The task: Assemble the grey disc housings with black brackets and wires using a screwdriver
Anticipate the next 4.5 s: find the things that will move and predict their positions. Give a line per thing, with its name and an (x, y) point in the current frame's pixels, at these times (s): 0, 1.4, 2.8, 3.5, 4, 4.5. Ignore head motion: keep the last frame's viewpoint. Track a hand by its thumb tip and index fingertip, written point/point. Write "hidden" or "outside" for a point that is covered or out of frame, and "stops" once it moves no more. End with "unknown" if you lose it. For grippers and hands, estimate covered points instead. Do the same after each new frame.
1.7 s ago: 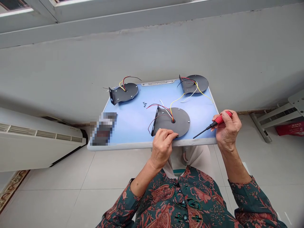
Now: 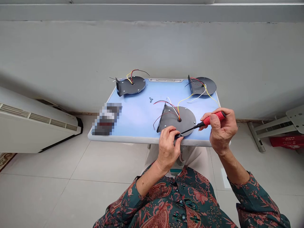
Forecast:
red-handled screwdriver: (203, 123) (200, 129) (187, 120) (187, 118) (183, 132) (184, 131)
left hand: (180, 135)/(180, 134) (180, 134)/(182, 135) (184, 130)/(185, 134) (185, 131)/(184, 135) (167, 122)/(168, 114) (162, 126)/(167, 112)
right hand: (211, 115)/(214, 115) (202, 126)/(205, 121) (189, 114)/(183, 111) (185, 114)/(189, 114) (198, 126)/(199, 134) (189, 129)/(188, 130)

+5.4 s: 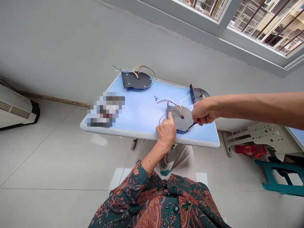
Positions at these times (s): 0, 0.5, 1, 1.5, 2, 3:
left hand: (167, 124)/(169, 110) (167, 123)/(169, 112) (168, 123)/(169, 113) (182, 129)/(191, 122) (185, 132)/(192, 125) (186, 132)/(192, 124)
right hand: (192, 119)/(196, 119) (207, 119)/(205, 127) (194, 122)/(193, 122) (206, 122)/(199, 123) (202, 124)/(202, 127) unknown

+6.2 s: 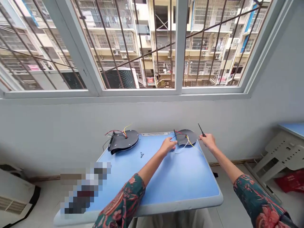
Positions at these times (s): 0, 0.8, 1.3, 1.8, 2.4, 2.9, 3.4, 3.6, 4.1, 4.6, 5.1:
red-handled screwdriver: (203, 134) (195, 142) (185, 163) (187, 145) (184, 151) (179, 154) stops
grey disc housing with bracket and wires: (186, 137) (181, 147) (166, 170) (164, 171) stops
right hand: (198, 135)/(199, 135) (191, 145)/(193, 148) (179, 167)/(181, 172) (187, 149)/(185, 148) (186, 152)/(185, 152) (175, 158)/(174, 157) (174, 162)/(175, 159) (174, 161)/(175, 160) (172, 162)/(173, 159) (170, 164)/(172, 159) (171, 166)/(173, 160)

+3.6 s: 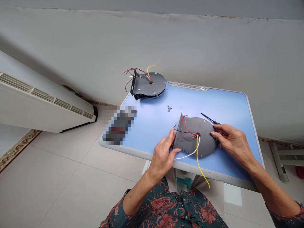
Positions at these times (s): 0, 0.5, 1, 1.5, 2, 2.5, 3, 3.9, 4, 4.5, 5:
left hand: (179, 146)/(175, 126) (179, 146)/(173, 125) (179, 145)/(175, 125) (180, 145)/(176, 127) (181, 147)/(173, 129) (175, 148)/(179, 143) (175, 145)/(183, 136) (181, 162)/(188, 150) (183, 162)/(189, 149) (184, 159)/(190, 149) (184, 160)/(190, 150)

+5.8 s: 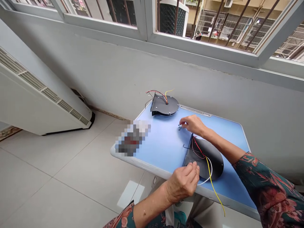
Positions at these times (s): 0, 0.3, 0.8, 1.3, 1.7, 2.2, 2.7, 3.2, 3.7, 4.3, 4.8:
small silver screw: hidden (179, 125) (194, 162) (190, 159) (190, 159) hidden hidden hidden hidden (191, 160) hidden
left hand: (197, 175)/(199, 168) (198, 175)/(199, 169) (197, 175)/(199, 169) (197, 175)/(197, 172) (198, 175)/(199, 169) (198, 175)/(199, 170) (197, 175)/(199, 170) (197, 176)/(198, 170) (197, 176)/(198, 170) (197, 175)/(198, 168) (196, 175)/(195, 179)
right hand: (183, 125)/(180, 125) (183, 127)/(180, 129) (197, 159)/(195, 161) (193, 158)/(189, 161) (194, 156)/(191, 160) (196, 157)/(193, 161) (195, 159)/(194, 165) (193, 157)/(192, 162) (193, 158)/(194, 162) (197, 157)/(195, 162) (196, 161)/(195, 167)

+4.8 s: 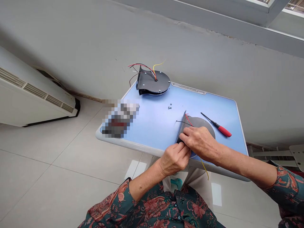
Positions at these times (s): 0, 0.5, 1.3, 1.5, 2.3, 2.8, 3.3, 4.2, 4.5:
small silver screw: hidden hidden hidden (169, 103) (194, 117) (191, 117) stops
left hand: (189, 151)/(188, 154) (188, 150)/(188, 155) (189, 150)/(192, 145) (190, 150)/(192, 145) (186, 154)/(192, 145) (186, 152)/(191, 145) (186, 157)/(192, 147) (191, 154)/(193, 147) (192, 156)/(195, 148)
right hand: (189, 138)/(188, 144) (185, 138)/(186, 143) (177, 103)/(177, 108) (175, 102)/(173, 106) (194, 118)/(193, 119) (192, 118)/(190, 119) stops

